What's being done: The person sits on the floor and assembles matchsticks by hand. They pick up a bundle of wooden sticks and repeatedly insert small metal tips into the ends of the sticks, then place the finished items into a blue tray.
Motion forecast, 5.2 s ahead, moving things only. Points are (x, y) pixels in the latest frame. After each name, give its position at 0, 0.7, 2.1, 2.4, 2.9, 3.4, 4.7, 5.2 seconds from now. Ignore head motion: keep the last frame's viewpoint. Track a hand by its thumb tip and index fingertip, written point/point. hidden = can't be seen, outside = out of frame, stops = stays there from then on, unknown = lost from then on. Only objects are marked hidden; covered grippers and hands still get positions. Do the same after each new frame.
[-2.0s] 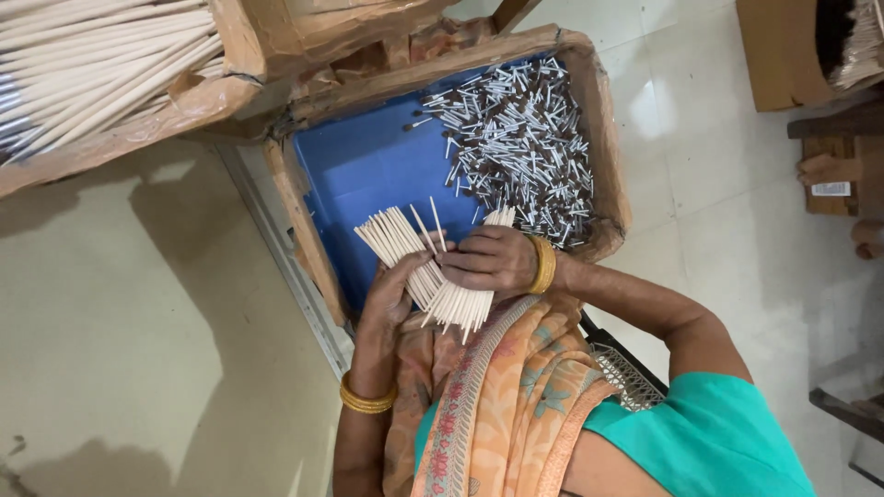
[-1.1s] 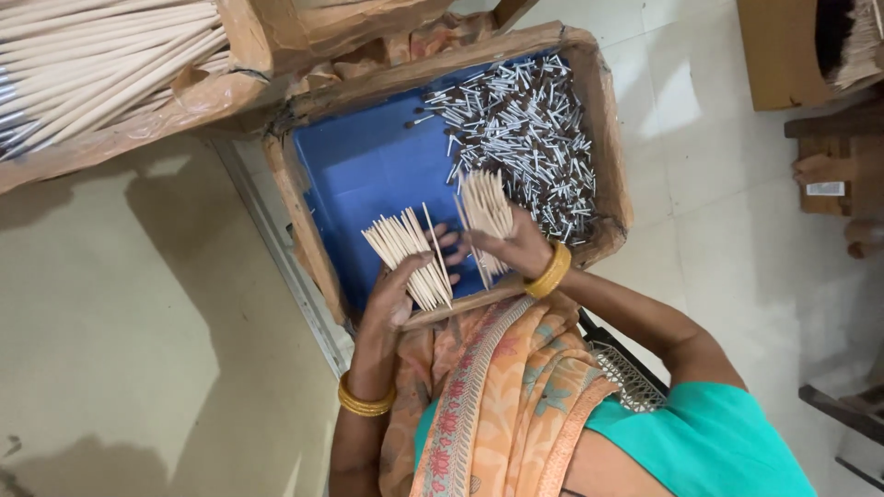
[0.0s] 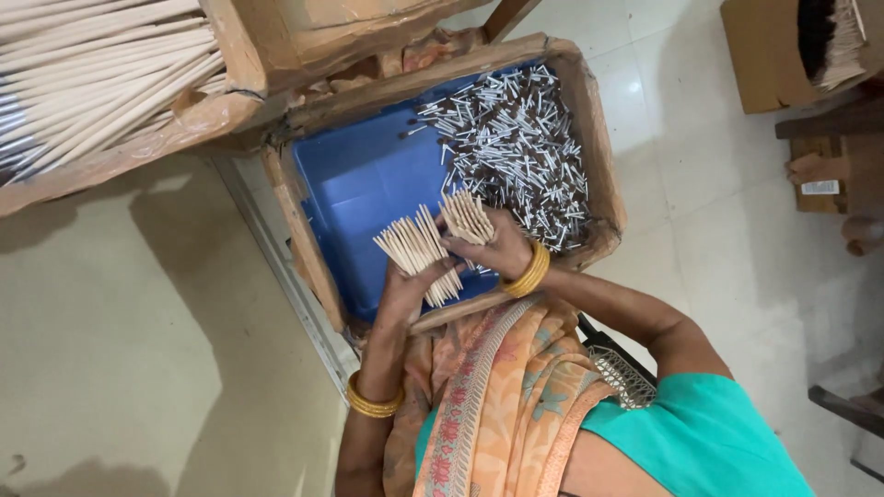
bundle of wooden sticks: (470, 226) (465, 281) (465, 283) (464, 272) (474, 227) (486, 236) (461, 276) (461, 277)
left hand: (449, 260)/(439, 218) (432, 266)/(437, 239) (430, 266)/(441, 240) (431, 265)/(437, 237) (439, 260)/(434, 224) (434, 257)/(447, 233) (434, 268)/(444, 237) (439, 271)/(442, 238)
right hand: (450, 242)/(442, 224) (471, 300)/(443, 264) (465, 285)/(447, 259) (464, 277)/(441, 267) (453, 247)/(451, 227) (484, 267)/(477, 254) (464, 270)/(434, 260) (467, 271)/(440, 261)

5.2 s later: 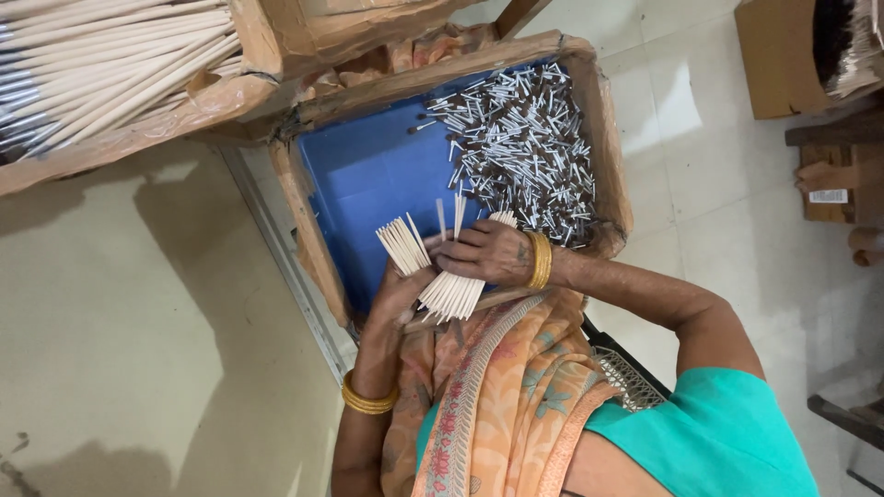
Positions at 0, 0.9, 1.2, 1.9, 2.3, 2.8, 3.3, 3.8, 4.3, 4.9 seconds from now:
bundle of wooden sticks: (463, 275) (462, 225) (478, 230) (473, 239) (478, 223) (460, 291) (469, 245) (482, 220) (454, 282) (464, 217)
left hand: (441, 269)/(445, 236) (442, 265)/(440, 242) (438, 265)/(446, 231) (445, 266)/(442, 228) (439, 262)/(437, 224) (431, 272)/(446, 230) (436, 266)/(436, 225) (428, 260)/(436, 217) (426, 273)/(441, 226) (409, 249)/(407, 220)
right hand: (469, 269)/(442, 258) (445, 249)/(444, 226) (468, 262)/(450, 232) (455, 250)/(453, 225) (456, 244)/(449, 221) (459, 291)/(444, 272) (454, 262)/(444, 232) (462, 247)/(459, 210) (459, 282)/(434, 266) (465, 253)/(462, 220)

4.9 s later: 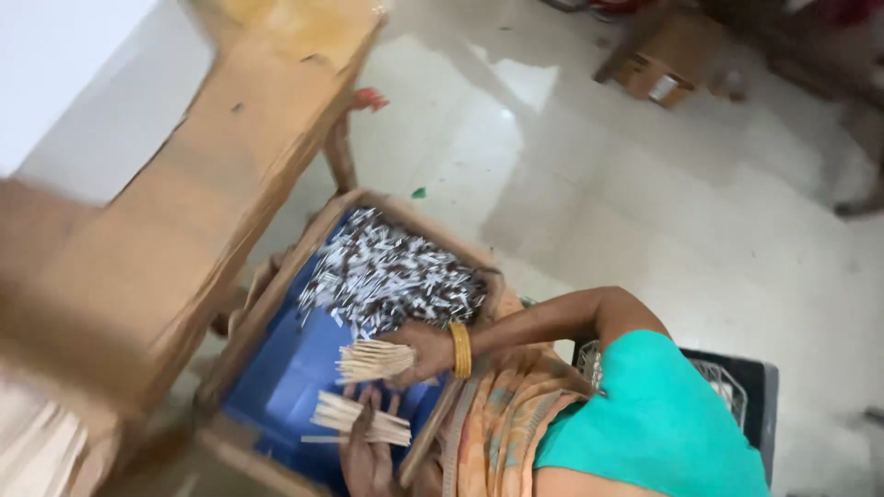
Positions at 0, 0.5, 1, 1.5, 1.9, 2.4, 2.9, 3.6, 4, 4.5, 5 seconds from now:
bundle of wooden sticks: (360, 418) (364, 415) (367, 411) (368, 404) (365, 405) (324, 394) (347, 419) (350, 418) (348, 416) (336, 417) (362, 401)
bundle of wooden sticks: (376, 362) (409, 334) (392, 351) (379, 358) (374, 355) (366, 415) (394, 420) (364, 362) (358, 376) (388, 408) (360, 370)
right hand: (396, 389)/(377, 364) (415, 368)/(400, 358) (385, 378)/(371, 360) (372, 387)/(362, 366) (366, 381)/(358, 368) (375, 406)/(341, 404) (389, 416)/(367, 418) (360, 390)/(346, 368) (360, 409)/(338, 383) (387, 406)/(362, 409) (357, 399)/(342, 379)

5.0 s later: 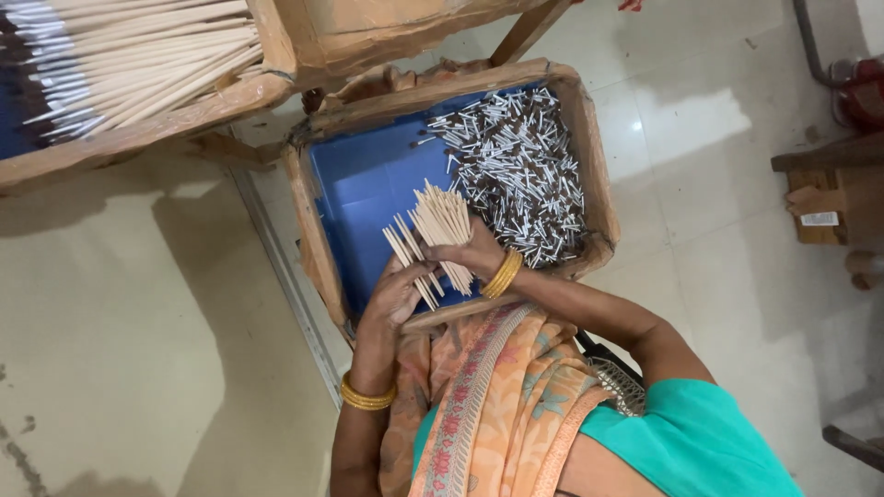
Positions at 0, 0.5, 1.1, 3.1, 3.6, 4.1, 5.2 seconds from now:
bundle of wooden sticks: (413, 261) (425, 279) (403, 266) hidden hidden hidden hidden
bundle of wooden sticks: (446, 235) (441, 230) (440, 258) (443, 239) (455, 245) (495, 209) outside
left hand: (428, 265)/(426, 234) (436, 275)/(437, 244) (427, 249)/(441, 223) unknown
right hand: (429, 254)/(423, 230) (427, 251)/(424, 218) (435, 271)/(426, 228) (432, 263)/(432, 252) (442, 263)/(438, 245) (477, 236)/(469, 199) outside

